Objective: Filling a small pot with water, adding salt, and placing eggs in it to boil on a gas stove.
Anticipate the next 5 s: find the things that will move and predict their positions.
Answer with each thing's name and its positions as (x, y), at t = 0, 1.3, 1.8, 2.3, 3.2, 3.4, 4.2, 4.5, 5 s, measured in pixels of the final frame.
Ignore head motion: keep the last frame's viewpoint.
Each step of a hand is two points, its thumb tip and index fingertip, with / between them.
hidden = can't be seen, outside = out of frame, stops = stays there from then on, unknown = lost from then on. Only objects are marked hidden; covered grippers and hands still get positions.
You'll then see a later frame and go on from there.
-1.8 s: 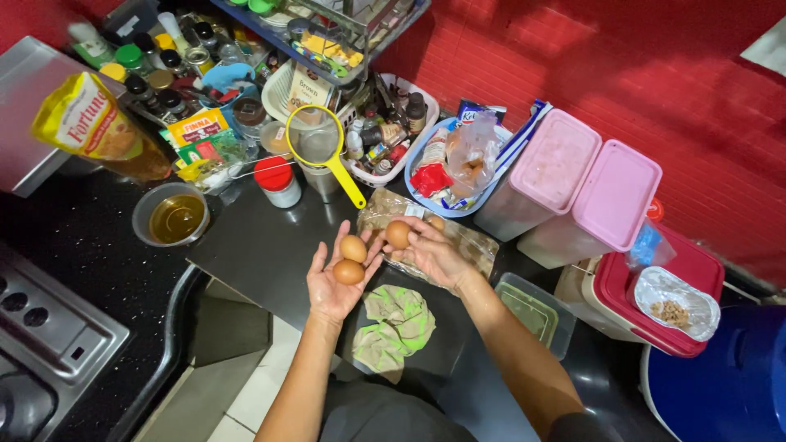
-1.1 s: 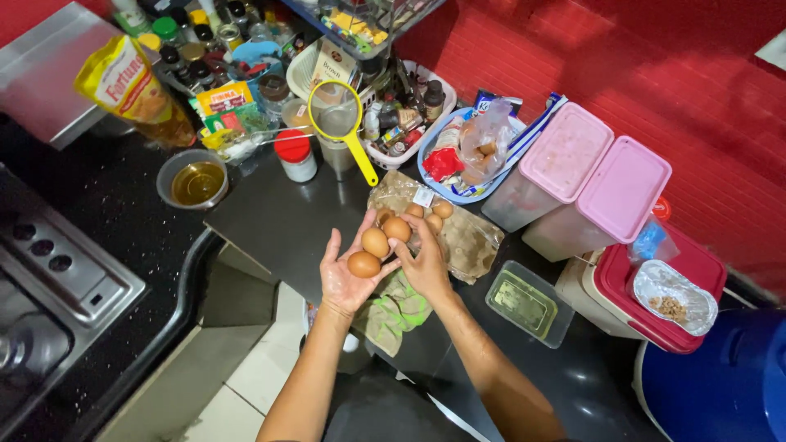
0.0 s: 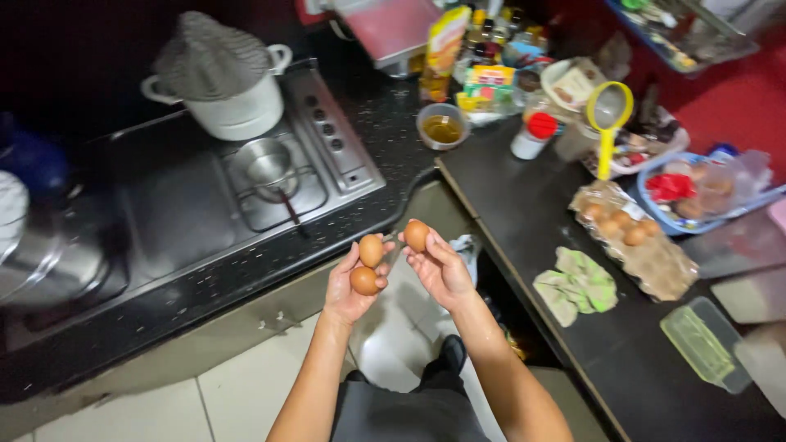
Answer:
brown egg: (416, 235) (263, 166) (269, 162) stops
brown egg: (371, 250) (201, 190) (237, 162) (253, 148) (257, 167) (251, 164) stops
brown egg: (365, 281) (213, 223) (234, 190) (240, 181) (219, 165) (237, 160) (268, 164) (268, 171) (267, 172)
left hand: (355, 243)/(379, 237) (180, 193)/(213, 190) (232, 154)/(244, 167) (230, 146)/(248, 163) (214, 160)/(221, 153) (229, 158)/(230, 156) (217, 155)/(225, 155) (207, 164)/(215, 165) (206, 168)/(213, 168)
right hand: (431, 234)/(413, 222) (271, 168)/(258, 159) (252, 160)/(240, 144) (255, 161)/(247, 141) (262, 178)/(257, 158) (262, 165)/(258, 153) (274, 171)/(268, 151) (273, 180)/(267, 160) (274, 180)/(266, 161)

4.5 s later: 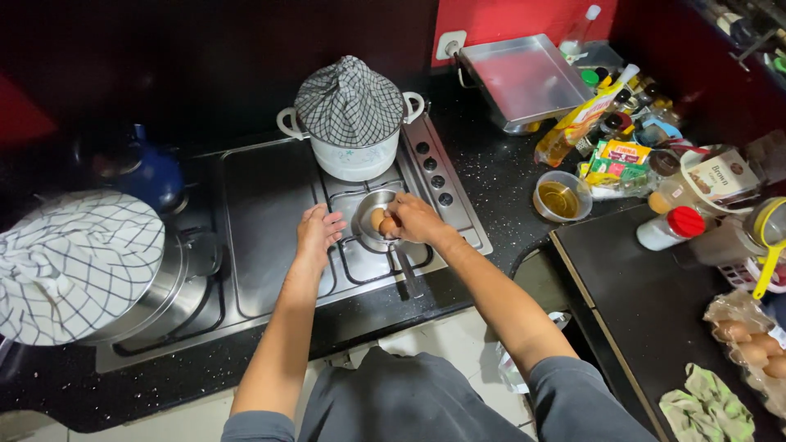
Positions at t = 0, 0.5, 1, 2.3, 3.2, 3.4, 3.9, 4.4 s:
left hand: (322, 206)/(325, 205) (320, 210)/(323, 208) (318, 212)/(321, 209) (333, 197)/(340, 189) (319, 234)/(327, 227) (316, 250)/(324, 242) (389, 285)/(401, 278) (528, 319)/(537, 317)
right hand: (390, 236)/(387, 214) (390, 235)/(384, 214) (390, 230)/(384, 213) (387, 164)/(402, 172) (389, 215)/(380, 206) (395, 225)/(388, 208) (493, 300)/(481, 288) (652, 407)/(638, 389)

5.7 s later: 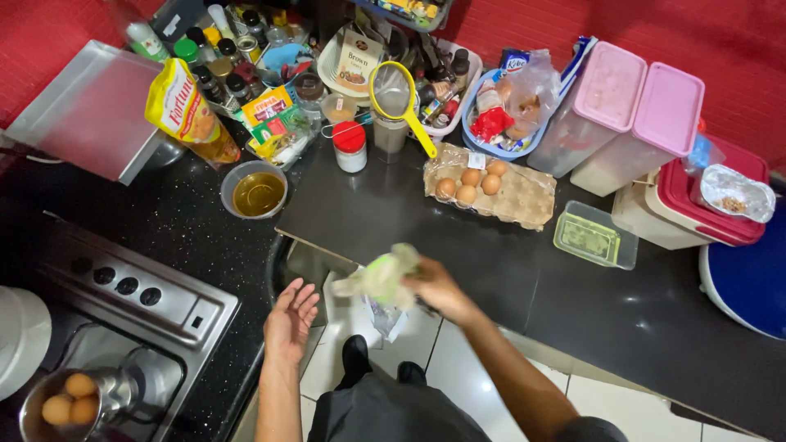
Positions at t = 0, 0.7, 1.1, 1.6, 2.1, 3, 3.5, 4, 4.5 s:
green and beige cloth: (381, 279) (308, 228) (457, 289) (413, 223) (313, 213) (316, 218) hidden hidden hidden
left hand: (288, 291)/(299, 281) (277, 301)/(288, 292) (314, 279)/(325, 272) (304, 282)/(315, 274) (273, 291)/(285, 283) (427, 287)/(438, 285) outside outside outside
right hand: (400, 279)/(396, 263) (326, 244)/(314, 222) (465, 306)/(460, 284) (406, 232)/(411, 212) (316, 225)/(306, 209) (491, 331)/(506, 318) outside outside outside

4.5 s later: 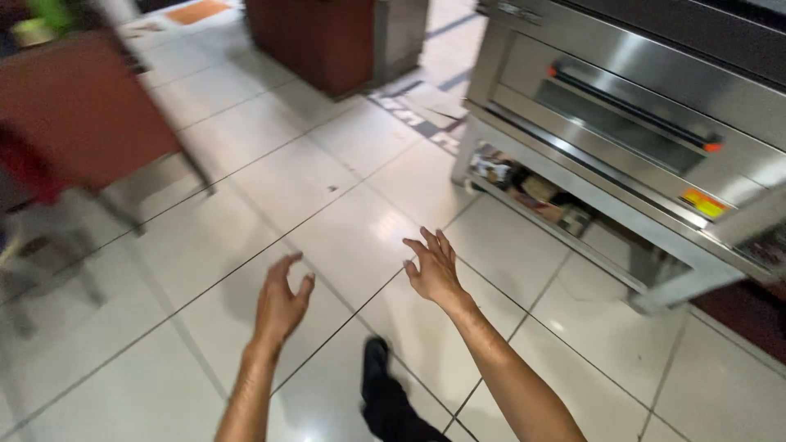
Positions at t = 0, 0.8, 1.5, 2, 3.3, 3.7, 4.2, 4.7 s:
left hand: (311, 275)/(298, 253) (373, 49)/(374, 38) outside outside outside outside outside outside
right hand: (408, 264)/(406, 240) (420, 71)/(425, 58) (469, 10)/(477, 3) outside outside outside outside outside

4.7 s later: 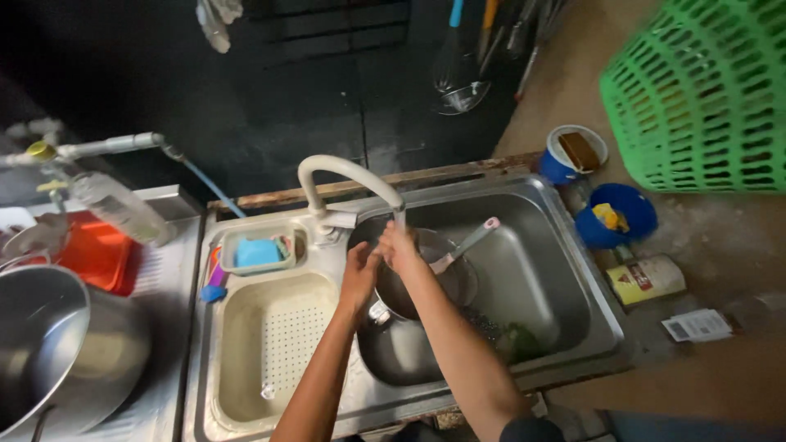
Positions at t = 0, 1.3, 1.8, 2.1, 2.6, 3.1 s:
left hand: (376, 253)/(369, 241) (397, 230)/(403, 237) (386, 267)/(391, 256) (387, 264)/(384, 254) (445, 293)/(438, 252) outside
right hand: (391, 218)/(391, 230) (415, 240)/(410, 245) (358, 227)/(358, 211) (378, 224)/(381, 237) (459, 258)/(463, 257) (305, 425)/(282, 385)

